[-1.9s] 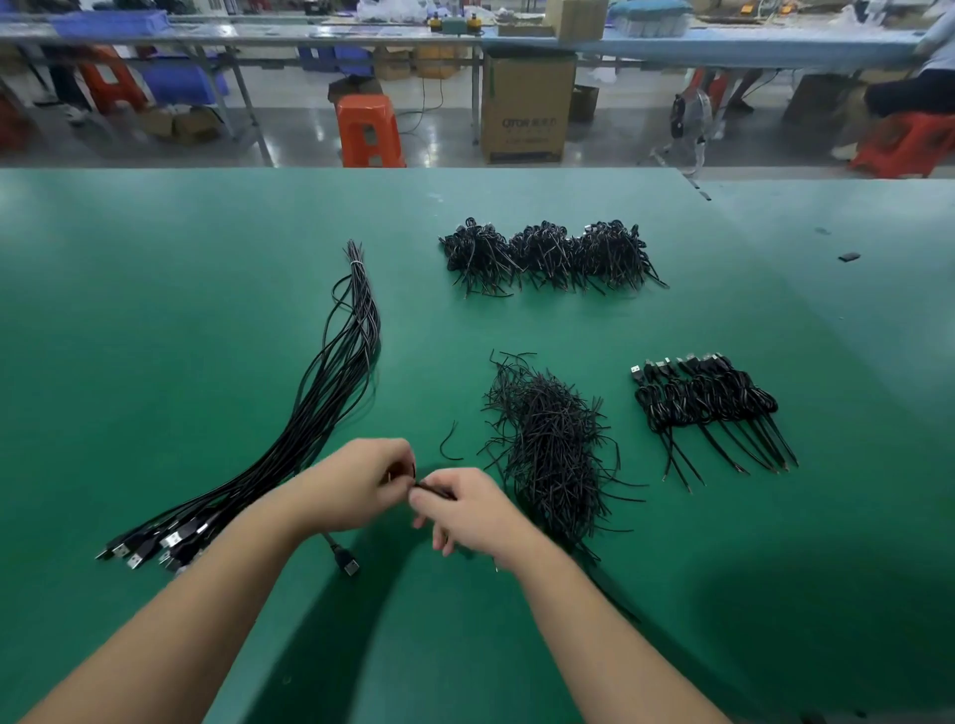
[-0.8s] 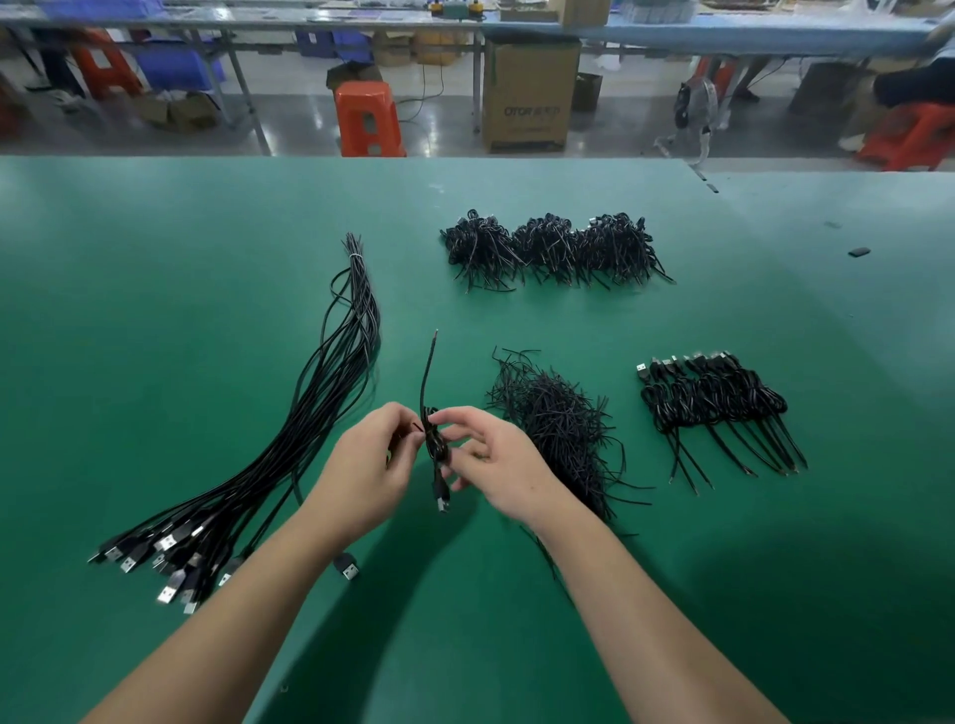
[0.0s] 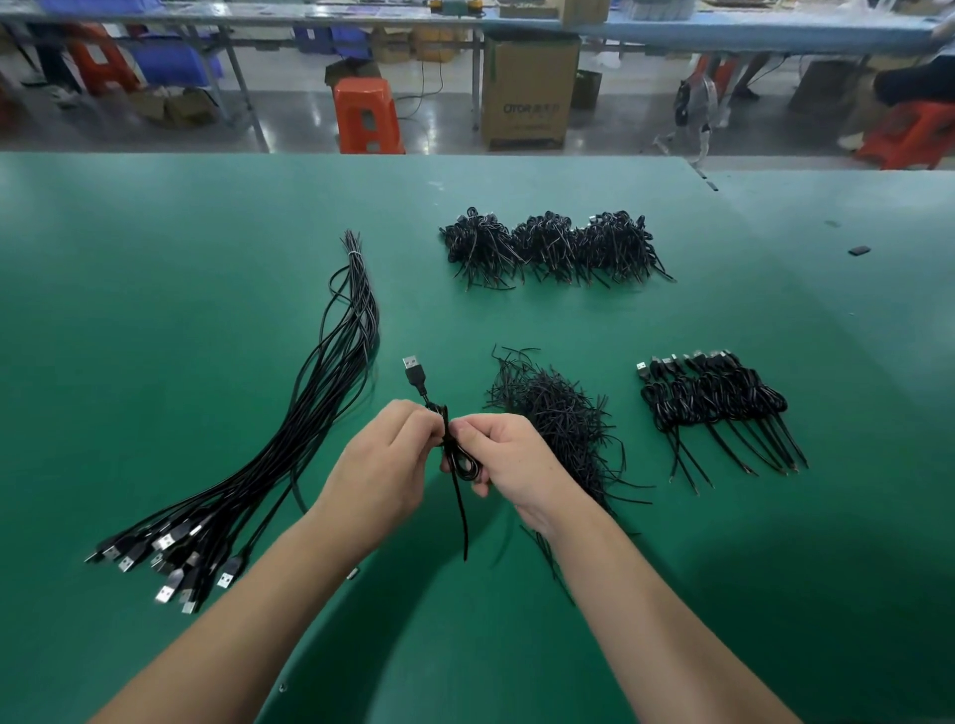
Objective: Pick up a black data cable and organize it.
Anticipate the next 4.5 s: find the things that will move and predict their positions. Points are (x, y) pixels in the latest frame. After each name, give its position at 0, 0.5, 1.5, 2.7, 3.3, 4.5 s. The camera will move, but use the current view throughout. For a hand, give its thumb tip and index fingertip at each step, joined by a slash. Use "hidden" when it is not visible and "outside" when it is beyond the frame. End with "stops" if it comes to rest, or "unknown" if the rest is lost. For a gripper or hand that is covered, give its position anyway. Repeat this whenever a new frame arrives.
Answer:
black USB data cable: (455, 445) (450, 436) (455, 447) (453, 451) (459, 455) (718, 374)
left hand: (422, 432)/(430, 436) (432, 431)/(433, 436) (431, 440)/(436, 441) (425, 442)/(434, 435) (441, 450)/(448, 447) (405, 447)/(393, 429)
right hand: (448, 420)/(430, 440) (462, 420)/(447, 402) (451, 424)/(454, 424) (443, 446)/(434, 459) (461, 452)/(438, 449) (716, 362)/(724, 371)

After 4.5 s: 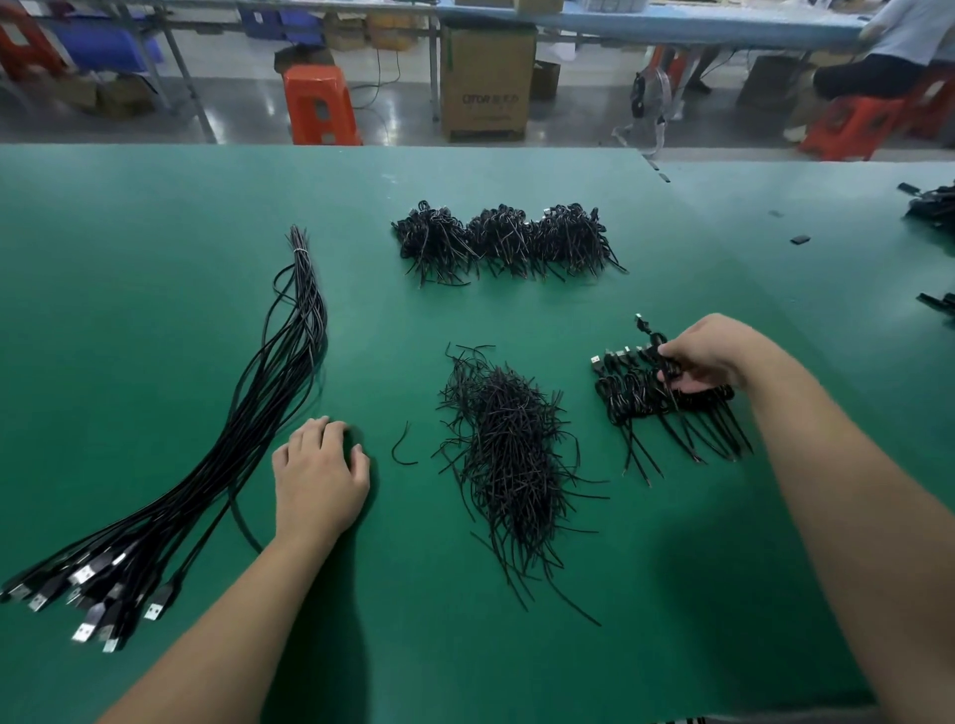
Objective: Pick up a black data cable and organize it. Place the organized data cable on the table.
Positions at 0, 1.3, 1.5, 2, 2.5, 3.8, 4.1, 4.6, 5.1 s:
black USB data cable: (666, 366) (662, 385) (662, 385) (662, 385) (662, 385) (662, 385) hidden hidden hidden
black USB data cable: (242, 522) (242, 522) (242, 522) (242, 522) (118, 590) hidden (246, 452) (357, 404) (332, 554)
left hand: (354, 454)/(341, 435) (353, 455)/(341, 436) (345, 451)/(341, 433) (265, 450)/(265, 417) (241, 454)/(233, 429) (289, 453)/(237, 419) (288, 454)/(235, 418) (268, 460)/(238, 422) (243, 469)/(243, 418)
right hand: (664, 354)/(672, 362) (429, 405)/(427, 412) (385, 468)/(384, 469) (357, 488)/(375, 491) (250, 553)/(295, 507) (321, 427)/(301, 432) (442, 240)/(415, 254) (580, 182)/(550, 161) (489, 271)/(459, 279)

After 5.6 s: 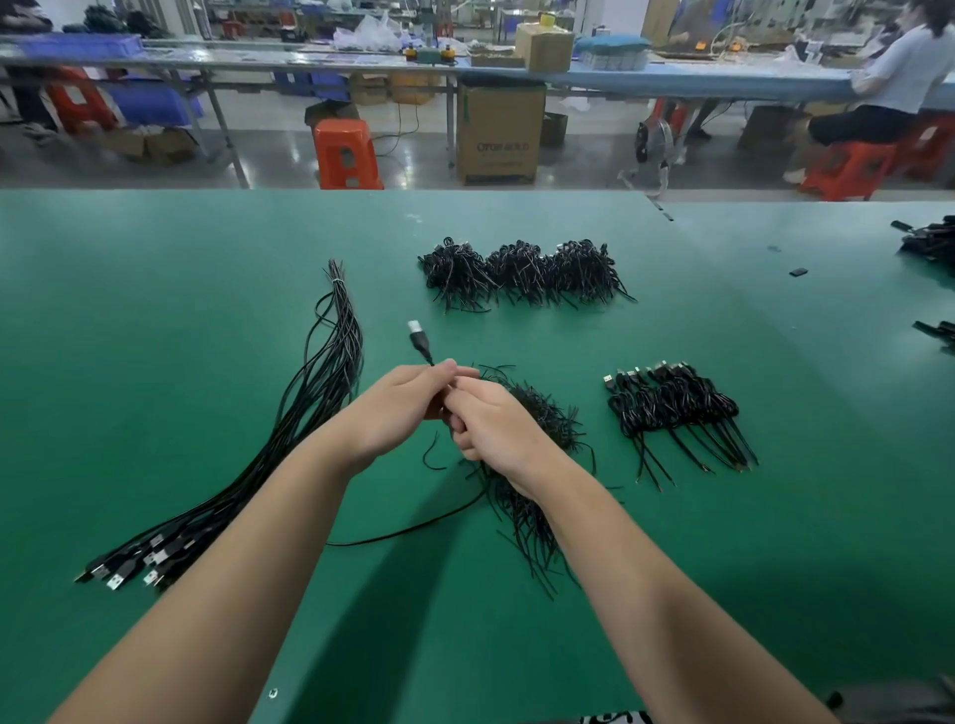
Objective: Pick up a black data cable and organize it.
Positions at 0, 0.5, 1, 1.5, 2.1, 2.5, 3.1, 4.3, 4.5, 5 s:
black USB data cable: (475, 493) (469, 489) (448, 534) (444, 518) (402, 449) (430, 457) (400, 439) (391, 430) (390, 430) (398, 454)
left hand: (452, 361)/(482, 377) (428, 365)/(483, 382) (416, 388)/(428, 441) (428, 469)/(423, 500) (363, 371)/(389, 372) (417, 469)/(420, 513) (380, 383)/(420, 390) (370, 383)/(412, 388) (367, 370)/(394, 383) (406, 396)/(425, 416)
right hand: (446, 389)/(442, 411) (424, 410)/(427, 435) (415, 456)/(435, 476) (433, 444)/(445, 465) (409, 463)/(421, 488) (442, 444)/(456, 463) (414, 442)/(427, 473) (408, 434)/(415, 464) (412, 440)/(415, 470) (399, 488)/(399, 478)

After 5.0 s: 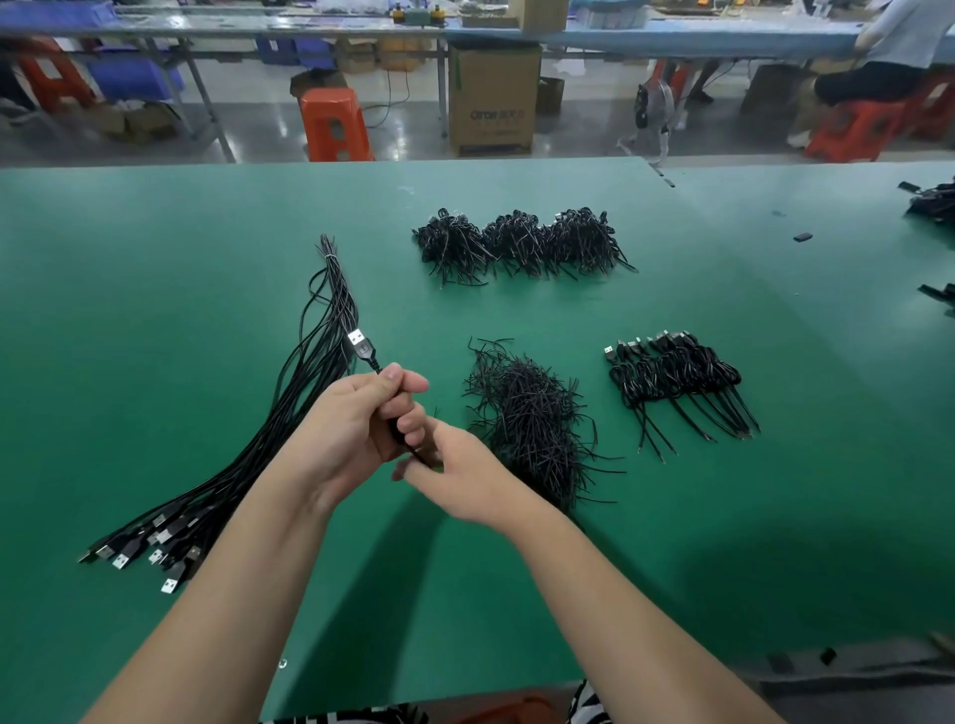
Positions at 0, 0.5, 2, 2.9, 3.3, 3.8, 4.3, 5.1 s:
black USB data cable: (397, 428) (397, 428) (407, 438) (453, 440) (428, 453) (420, 457) (428, 450) (432, 455)
black twist tie: (433, 418) (433, 418) (433, 418) (425, 438) (410, 444) (429, 437) (443, 442) (439, 442)
left hand: (403, 369)/(424, 389) (420, 394)/(447, 424) (425, 436)/(419, 449) (415, 454)/(407, 458) (399, 444)/(391, 447) (402, 455)/(423, 449) (416, 457)/(426, 458) (396, 463)/(423, 466)
right hand: (400, 462)/(399, 452) (386, 457)/(384, 405) (415, 452)/(398, 460) (453, 454)/(456, 481) (431, 464)/(439, 492) (424, 467)/(435, 492) (433, 460)/(427, 477) (431, 461)/(426, 483)

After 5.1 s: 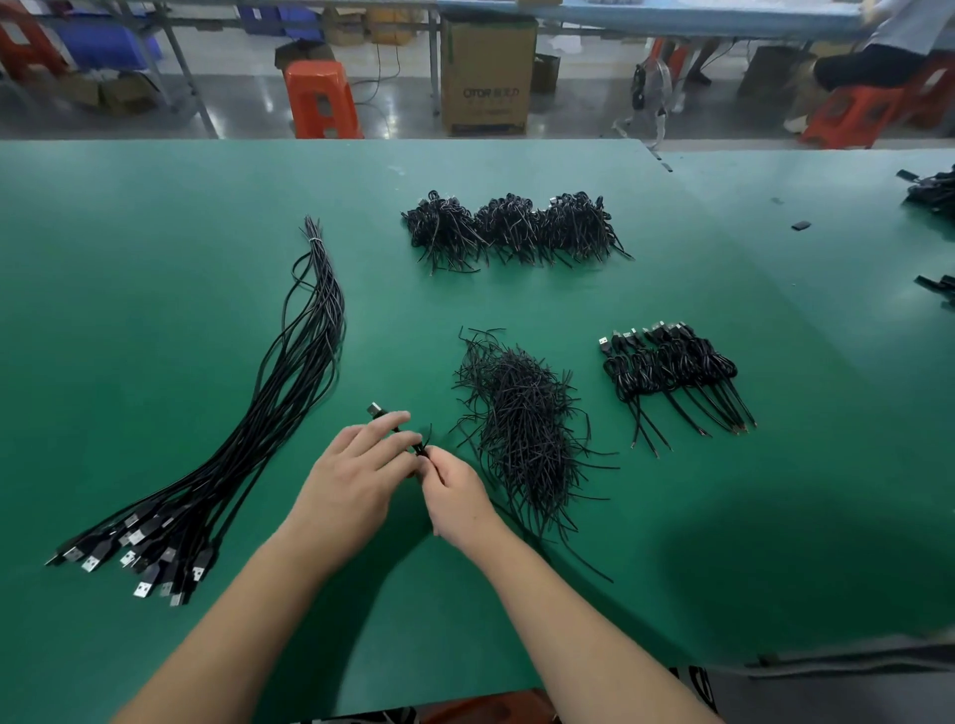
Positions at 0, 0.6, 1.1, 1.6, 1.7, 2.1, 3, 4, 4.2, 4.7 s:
black USB data cable: (419, 452) (405, 470) (387, 496) (387, 495) (389, 494) (398, 491) (413, 451) (430, 441) (432, 446) (419, 435)
black twist tie: (427, 440) (411, 455) (393, 480) hidden hidden hidden hidden hidden hidden hidden
left hand: (382, 461)/(410, 464) (399, 457)/(407, 460) (388, 490)/(393, 491) (401, 456)/(388, 494) (396, 473)/(391, 494) (394, 481)/(401, 483) (388, 437)/(391, 433) (399, 430)/(401, 431) (394, 438)/(398, 440) (398, 431)/(394, 439)
right hand: (419, 458)/(413, 481) (405, 472)/(417, 494) (397, 496)/(405, 507) (402, 502)/(414, 515) (401, 505)/(413, 515) (401, 508)/(413, 513) (407, 439)/(394, 450) (415, 423)/(402, 429) (421, 424)/(408, 434) (418, 424)/(410, 429)

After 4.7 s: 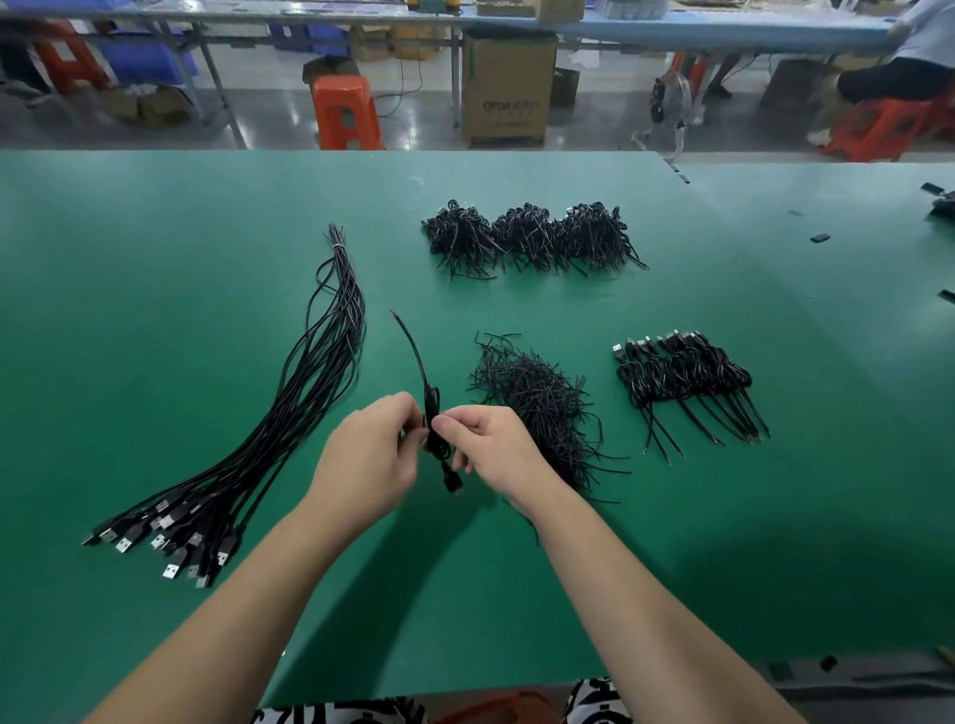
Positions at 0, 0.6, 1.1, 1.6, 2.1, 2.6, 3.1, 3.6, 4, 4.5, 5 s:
black USB data cable: (436, 431) (433, 425) (431, 438) (442, 451) (431, 419) (428, 439) (436, 431) (445, 458) (481, 417) (676, 365) (683, 366)
left hand: (415, 427)/(412, 434) (418, 424)/(415, 434) (400, 424)/(408, 433) (404, 439)/(413, 441) (411, 413)/(414, 422) (389, 425)/(407, 423) (431, 423)/(420, 419) (447, 434)/(443, 443) (422, 393)/(429, 408) (381, 433)/(370, 416) (382, 429)/(372, 414)
right hand: (435, 421)/(427, 425) (433, 423)/(430, 417) (431, 432)/(419, 416) (429, 419)/(431, 410) (429, 414)/(425, 412) (424, 408)/(409, 450) (436, 428)/(416, 438) (436, 459)/(437, 458) (468, 417)/(477, 420) (659, 352)/(687, 359) (667, 364)/(699, 364)

